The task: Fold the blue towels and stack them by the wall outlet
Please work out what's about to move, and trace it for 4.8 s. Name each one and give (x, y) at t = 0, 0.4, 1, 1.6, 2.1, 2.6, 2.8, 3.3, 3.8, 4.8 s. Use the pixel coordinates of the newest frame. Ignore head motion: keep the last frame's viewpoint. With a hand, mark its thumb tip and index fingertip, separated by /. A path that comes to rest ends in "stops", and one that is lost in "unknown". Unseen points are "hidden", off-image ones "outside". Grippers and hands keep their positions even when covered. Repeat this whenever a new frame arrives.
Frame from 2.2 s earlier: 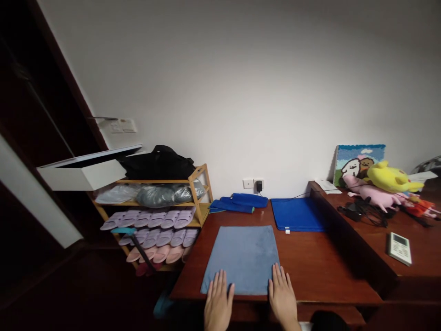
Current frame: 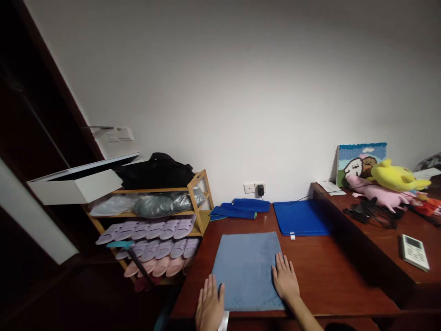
left hand: (222, 292)/(216, 279) (261, 272)/(259, 258) (224, 269)/(220, 258) (224, 270)/(221, 259) (242, 262)/(239, 247) (238, 253)/(233, 244) (229, 254)/(223, 244) (228, 254)/(223, 245) (225, 252)/(223, 245) (228, 242)/(223, 235)
right hand: (274, 267)/(278, 255) (274, 268)/(277, 255) (273, 268)/(277, 255) (271, 250)/(275, 241) (271, 250)/(275, 241) (271, 249)/(274, 240) (271, 250)/(274, 241) (267, 242)/(270, 233) stops

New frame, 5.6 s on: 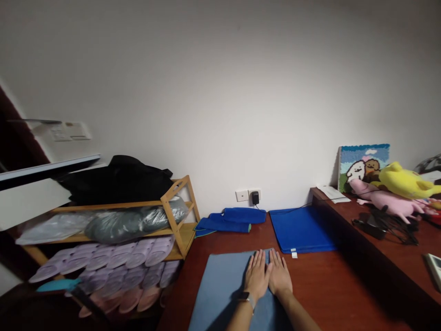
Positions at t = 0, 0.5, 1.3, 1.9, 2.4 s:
left hand: (268, 265)/(264, 251) (218, 262)/(211, 254) (250, 293)/(245, 275) (217, 315)/(212, 293) (216, 312)/(211, 292)
right hand: (268, 266)/(270, 252) (267, 264)/(271, 251) (268, 265)/(271, 252) (270, 266)/(270, 252) outside/(269, 318)

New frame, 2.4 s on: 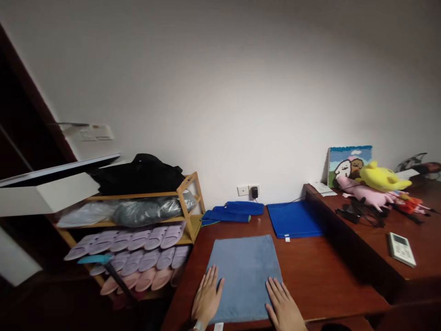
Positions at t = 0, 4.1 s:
light grey-blue towel: (244, 276) (237, 290)
left hand: (223, 280)/(218, 267) (188, 297)/(195, 286)
right hand: (267, 307)/(265, 283) (285, 281)/(276, 276)

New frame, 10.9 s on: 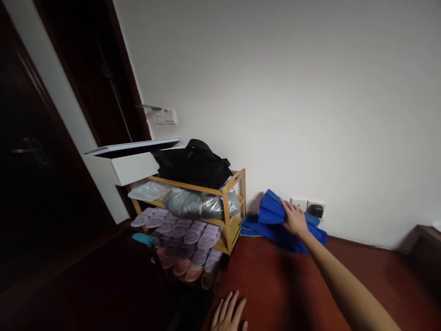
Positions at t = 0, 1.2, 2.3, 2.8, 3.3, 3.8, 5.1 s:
light grey-blue towel: (307, 216) (278, 217) stops
royal blue towel with white tag: (281, 214) (264, 308) outside outside outside hidden outside
left hand: (237, 320)/(244, 298) (241, 321)/(245, 297) outside unknown
right hand: (285, 222)/(281, 200) (282, 309)/(276, 298) outside unknown

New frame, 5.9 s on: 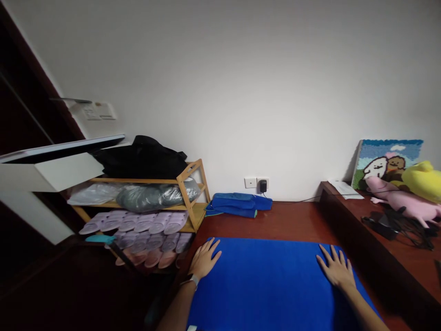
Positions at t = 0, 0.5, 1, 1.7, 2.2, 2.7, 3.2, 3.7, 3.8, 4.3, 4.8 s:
right hand: (318, 258)/(323, 247) (325, 260)/(330, 249) (264, 249)/(266, 238) (289, 251)/(292, 239) (324, 255)/(326, 244) (272, 246)/(275, 234) (237, 253)/(240, 240) (329, 256)/(330, 245) (328, 256)/(330, 244) (299, 246)/(301, 235) (247, 253)/(252, 241)

